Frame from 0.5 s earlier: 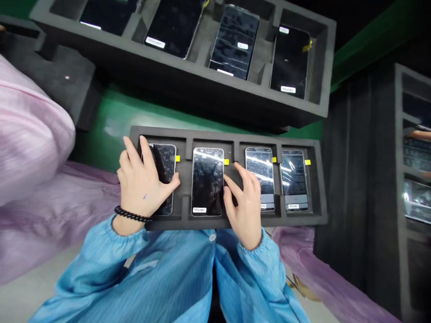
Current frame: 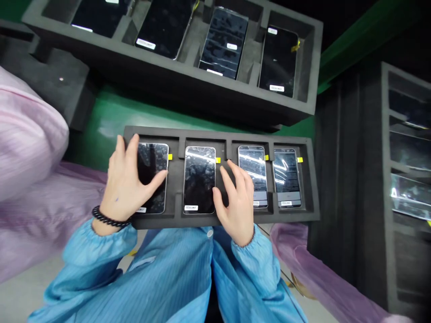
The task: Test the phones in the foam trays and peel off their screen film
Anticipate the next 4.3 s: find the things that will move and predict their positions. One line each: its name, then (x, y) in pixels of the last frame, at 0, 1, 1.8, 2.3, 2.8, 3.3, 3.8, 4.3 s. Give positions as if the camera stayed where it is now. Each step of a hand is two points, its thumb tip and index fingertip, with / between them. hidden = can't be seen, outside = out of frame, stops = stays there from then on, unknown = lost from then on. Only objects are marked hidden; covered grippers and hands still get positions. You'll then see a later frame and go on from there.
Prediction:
left hand: (162, 169)/(136, 133) (127, 179)/(137, 151) (158, 181)/(162, 154) (122, 193)/(114, 172) (139, 200)/(125, 173) (133, 199)/(126, 172) stops
right hand: (219, 188)/(216, 170) (212, 184)/(206, 166) (215, 176)/(210, 167) (212, 215)/(200, 213) (192, 219)/(188, 206) (191, 222)/(185, 201) (190, 224)/(185, 202) (190, 225)/(185, 200)

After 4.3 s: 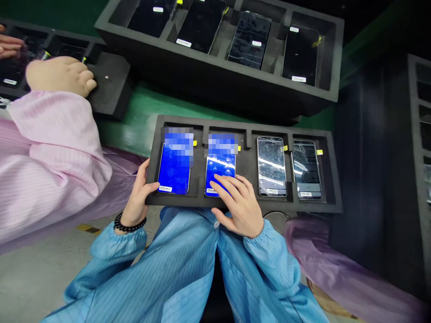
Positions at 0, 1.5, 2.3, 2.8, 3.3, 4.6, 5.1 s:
smartphone with barcode label: (220, 165) (220, 165) (220, 165) (220, 165) (218, 164) (247, 236) hidden
clear screen film with yellow tab: (220, 165) (220, 165) (220, 165) (220, 165) (218, 164) (267, 252) (268, 254)
left hand: (160, 180)/(154, 158) (162, 181)/(153, 159) (205, 182)/(207, 161) (211, 151)/(209, 137) (213, 149)/(227, 149) (237, 215)/(266, 220) unknown
right hand: (213, 207)/(209, 183) (213, 205)/(207, 188) (220, 203)/(214, 182) (262, 216)/(262, 188) (287, 217)/(276, 209) outside/(297, 319) outside/(299, 320)

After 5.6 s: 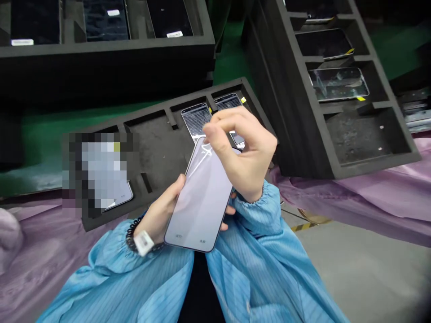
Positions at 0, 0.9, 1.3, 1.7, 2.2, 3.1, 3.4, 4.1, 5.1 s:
smartphone with barcode label: hidden (205, 190) (203, 187) (197, 182) (153, 149) (157, 148) stops
smartphone with barcode label: (106, 174) (106, 174) (106, 174) (106, 174) (106, 174) (79, 180) (108, 183) (176, 189) (199, 196)
clear screen film with yellow tab: (176, 193) (124, 146) (147, 151) (197, 182) (153, 149) (157, 148) stops
clear screen film with yellow tab: (106, 174) (106, 174) (106, 174) (106, 174) (106, 174) hidden hidden (176, 189) (184, 207)
right hand: (205, 119)/(209, 147) (218, 111)/(187, 137) (224, 115)/(197, 138) (239, 110)/(225, 141) (236, 138)/(223, 152) (232, 144)/(222, 157) (232, 144)/(220, 158) (196, 155)/(209, 175) (193, 157)/(204, 178)

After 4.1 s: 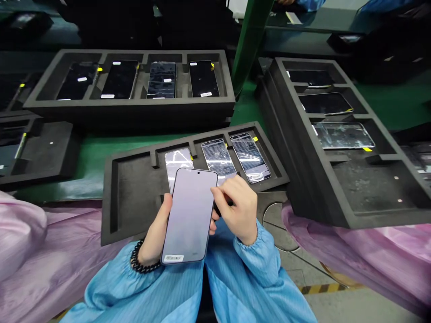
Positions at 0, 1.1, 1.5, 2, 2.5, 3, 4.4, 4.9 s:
smartphone with barcode label: (190, 216) (208, 226) (208, 228) (205, 222) (204, 213) (205, 217) (139, 184) (139, 184)
clear screen film with yellow tab: (190, 216) (198, 236) (175, 197) (204, 221) (204, 213) (191, 213) (139, 184) (139, 184)
left hand: (171, 193)/(211, 207) (201, 206)/(226, 210) (184, 187)/(225, 195) (175, 186)/(213, 191) (176, 186)/(210, 183) (190, 194)/(222, 199) (117, 206)/(75, 187) (131, 206)/(95, 195)
right hand: (213, 188)/(221, 207) (213, 193)/(219, 211) (234, 167)/(214, 179) (258, 163)/(238, 178) (221, 177)/(233, 195) (204, 163)/(202, 177) (186, 207)/(179, 203) (182, 214)/(176, 200)

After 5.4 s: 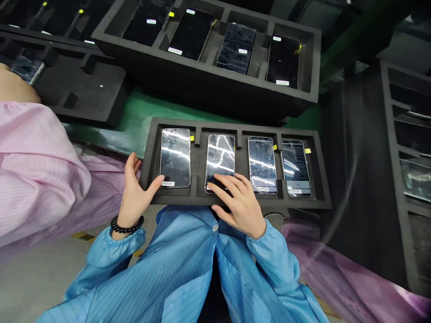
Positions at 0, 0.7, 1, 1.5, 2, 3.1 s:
left hand: (165, 176)/(134, 153) (167, 178)/(138, 152) (162, 175)/(139, 152) (164, 175)/(139, 153) (164, 176)/(137, 154) (168, 172)/(175, 152)
right hand: (212, 204)/(209, 186) (213, 203)/(208, 183) (212, 203)/(208, 188) (213, 202)/(208, 185) (213, 203)/(209, 182) (233, 178)/(232, 165)

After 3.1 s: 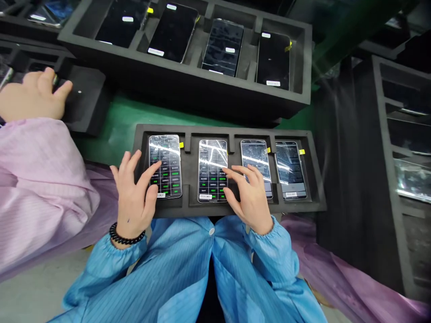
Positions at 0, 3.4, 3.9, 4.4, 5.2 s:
black foam tray of phones: (233, 171) outside outside hidden hidden
black foam tray of phones: (407, 156) (407, 156) (407, 156) (407, 156) (408, 214)
left hand: (155, 184)/(162, 162) outside outside (366, 23)/(382, 9) (321, 209)/(347, 223)

